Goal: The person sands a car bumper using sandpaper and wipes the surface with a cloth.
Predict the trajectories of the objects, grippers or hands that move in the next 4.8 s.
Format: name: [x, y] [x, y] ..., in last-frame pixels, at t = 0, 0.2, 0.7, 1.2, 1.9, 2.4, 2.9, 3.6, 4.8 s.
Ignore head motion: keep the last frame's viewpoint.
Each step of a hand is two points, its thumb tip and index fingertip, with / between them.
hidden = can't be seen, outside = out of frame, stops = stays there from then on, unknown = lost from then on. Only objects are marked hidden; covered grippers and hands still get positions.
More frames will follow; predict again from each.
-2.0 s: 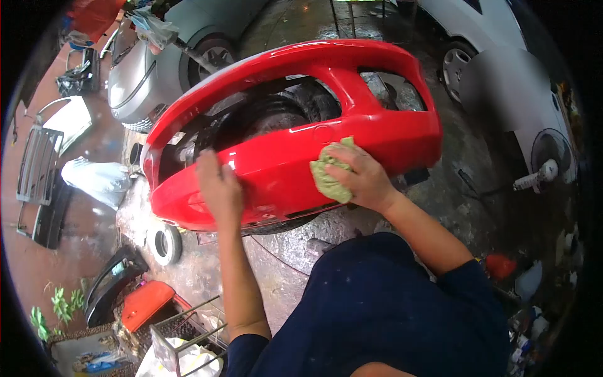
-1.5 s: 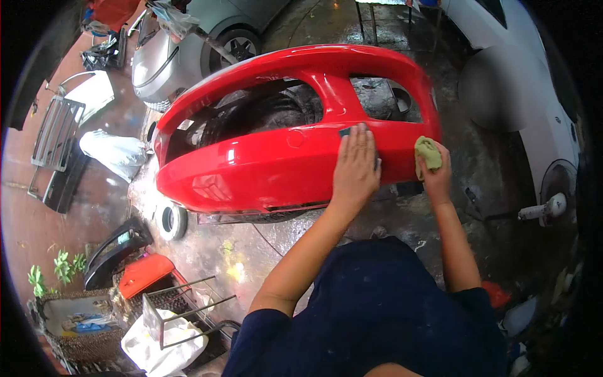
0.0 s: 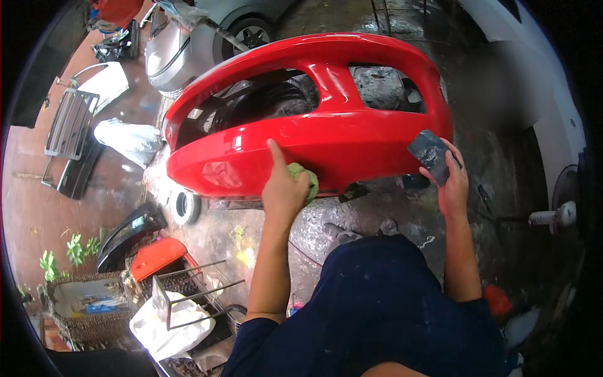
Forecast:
green cloth: [303, 183] [341, 187] [417, 188] [325, 181] [225, 140] [233, 134] [226, 136] stops
dark sandpaper piece: [430, 155] [440, 160] [465, 185] [453, 169] hidden hidden hidden [408, 137] hidden
left hand: [302, 174]/[266, 143] [342, 182]/[312, 140] [416, 180]/[410, 137] [330, 153]/[313, 118] [212, 130]/[217, 117] [216, 126]/[220, 119] [213, 128]/[214, 123] [208, 128]/[214, 120] [208, 128]/[215, 120]
right hand: [450, 152]/[440, 140] [460, 158]/[450, 145] [484, 188]/[479, 172] [469, 171]/[464, 155] [384, 136]/[384, 114] [394, 127]/[398, 103] [418, 132]/[427, 114] [375, 164]/[389, 136] [422, 142]/[434, 128]

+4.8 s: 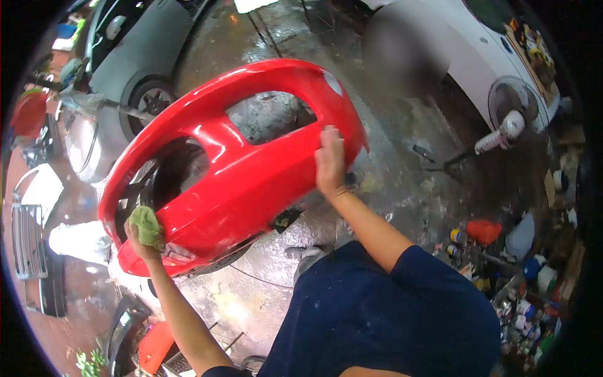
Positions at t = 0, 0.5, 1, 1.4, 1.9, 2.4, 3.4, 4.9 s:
red car bumper: [236, 170] [236, 170] [236, 170] [236, 170] [236, 170] [236, 170] [145, 236] [117, 259]
green cloth: [147, 227] [151, 221] [146, 225] [178, 221] [203, 299] [190, 306] [183, 284] [154, 312]
dark sandpaper piece: hidden hidden [218, 194] [220, 198] [245, 220] [109, 241] hidden hidden
left hand: [131, 225]/[134, 214] [135, 222]/[135, 214] [131, 226]/[129, 219] [205, 228]/[161, 211] [188, 295]/[191, 283] [178, 300]/[177, 291] [170, 269]/[178, 261] [147, 295]/[151, 289]
right hand: [318, 151]/[325, 132] [290, 170]/[285, 145] [229, 225]/[213, 205] [233, 224]/[217, 206] [244, 216]/[240, 200] [111, 248]/[108, 237] [121, 184]/[131, 182] [84, 234]/[91, 220]

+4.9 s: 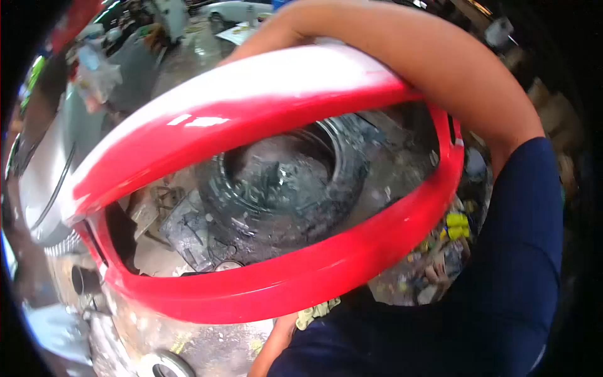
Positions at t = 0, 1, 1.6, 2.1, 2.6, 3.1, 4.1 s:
red car bumper: [273, 184] [298, 235] [259, 246] [234, 248] [206, 219] [251, 195] [290, 205]
green cloth: [317, 312] hidden hidden hidden [89, 270] [100, 213] [149, 127]
left hand: [292, 288]/[289, 277] [255, 362]/[261, 348] [182, 361]/[195, 350] [136, 350]/[148, 342] [92, 264]/[103, 255] [109, 208]/[125, 199] [160, 121]/[175, 123]
right hand: [244, 98]/[258, 89] [136, 316]/[216, 268] [57, 328]/[100, 345] unknown

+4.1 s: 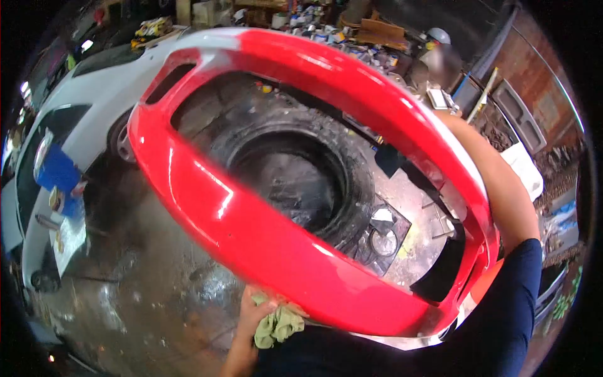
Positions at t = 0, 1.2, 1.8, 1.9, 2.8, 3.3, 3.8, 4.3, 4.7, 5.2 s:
red car bumper: [306, 193] [267, 152] [304, 173] stops
green cloth: [278, 324] [237, 246] [186, 266] [173, 257] [140, 190] [170, 190] hidden hidden hidden hidden
dark sandpaper piece: hidden hidden [362, 183] [276, 217] hidden hidden hidden hidden [158, 84] [155, 75]
left hand: [273, 301]/[265, 282] [245, 228]/[244, 220] [182, 243]/[186, 234] [165, 234]/[172, 229] [121, 202]/[125, 204] [138, 224]/[135, 221] [135, 216]/[134, 214] [129, 163]/[129, 166] [134, 137]/[136, 138] [139, 111]/[141, 112]

